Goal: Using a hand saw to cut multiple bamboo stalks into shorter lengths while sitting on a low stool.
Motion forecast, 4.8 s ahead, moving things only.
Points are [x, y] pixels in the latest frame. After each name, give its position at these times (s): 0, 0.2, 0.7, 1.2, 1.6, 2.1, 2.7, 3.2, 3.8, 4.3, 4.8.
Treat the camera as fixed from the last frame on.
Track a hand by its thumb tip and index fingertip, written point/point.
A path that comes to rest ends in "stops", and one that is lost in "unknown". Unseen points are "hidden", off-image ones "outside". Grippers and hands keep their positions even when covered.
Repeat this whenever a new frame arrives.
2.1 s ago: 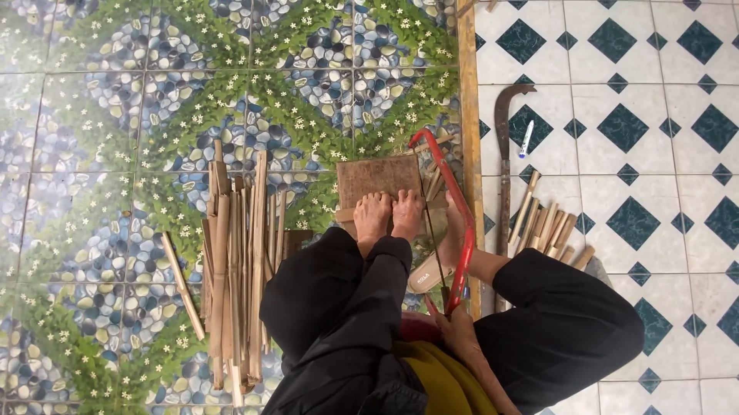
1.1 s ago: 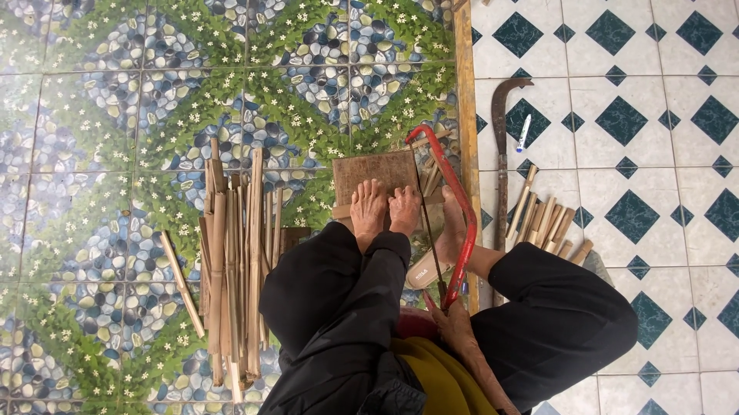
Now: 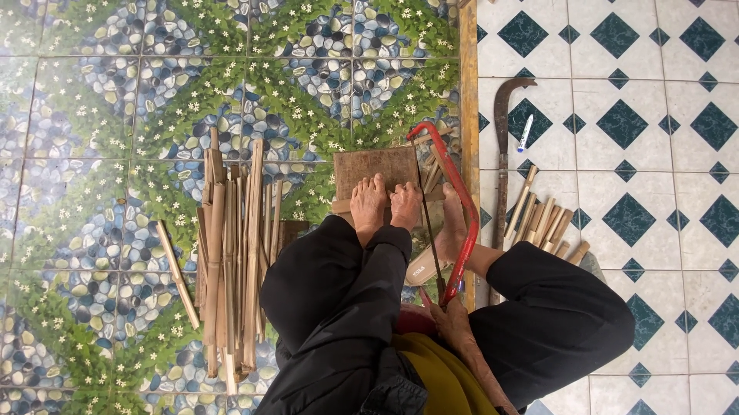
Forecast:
right hand: [434, 304]/[440, 306] [434, 305]/[441, 306] [432, 305]/[440, 307] [464, 315]/[446, 309] [453, 319]/[429, 317] [449, 317]/[426, 309] [429, 295]/[436, 287] [422, 282]/[438, 263] [428, 292]/[440, 281] stops

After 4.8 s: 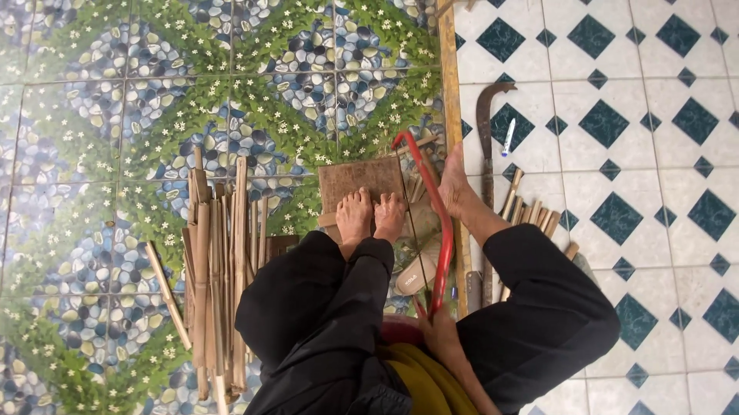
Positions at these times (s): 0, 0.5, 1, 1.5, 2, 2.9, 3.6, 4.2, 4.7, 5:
red-framed hand saw: [445, 217] [438, 207] [433, 195] [432, 192] [428, 191] [441, 210] [429, 189] [434, 186] [428, 185] [447, 216]
right hand: [414, 306]/[426, 294] [404, 299]/[424, 289] [409, 283]/[425, 277] [411, 280]/[424, 268] [412, 274]/[427, 268] [414, 296]/[425, 290] [415, 272]/[428, 263] [412, 271]/[427, 262] [415, 268]/[423, 263] [415, 303]/[432, 295]

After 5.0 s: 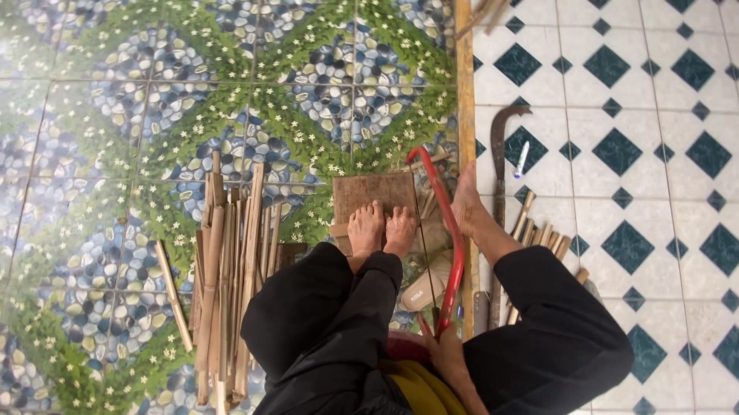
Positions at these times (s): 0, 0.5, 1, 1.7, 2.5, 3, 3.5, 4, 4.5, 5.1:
red-framed hand saw: [456, 234] [462, 230] [456, 222] [462, 235] [443, 212] [438, 211] [443, 214] [444, 225] [448, 235] [447, 229]
right hand: [421, 320]/[438, 313] [424, 320]/[436, 304] [422, 312]/[433, 305] [421, 320]/[437, 315] [418, 285]/[432, 280] [417, 290]/[433, 284] [415, 294]/[428, 289] [414, 310]/[429, 303] [422, 324]/[427, 317] [416, 322]/[432, 315]

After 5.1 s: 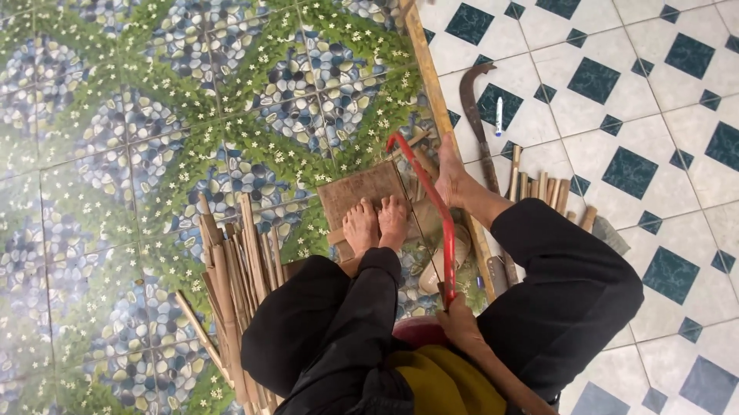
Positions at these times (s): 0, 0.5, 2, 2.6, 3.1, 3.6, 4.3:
red-framed hand saw: [442, 211] [446, 209] [435, 182] [449, 204] [442, 206] stops
right hand: [435, 309]/[450, 298] [435, 302]/[445, 291] [420, 265]/[433, 254] [424, 288]/[444, 282] [434, 289]/[444, 278] [427, 301]/[442, 281] [433, 298]/[445, 291]

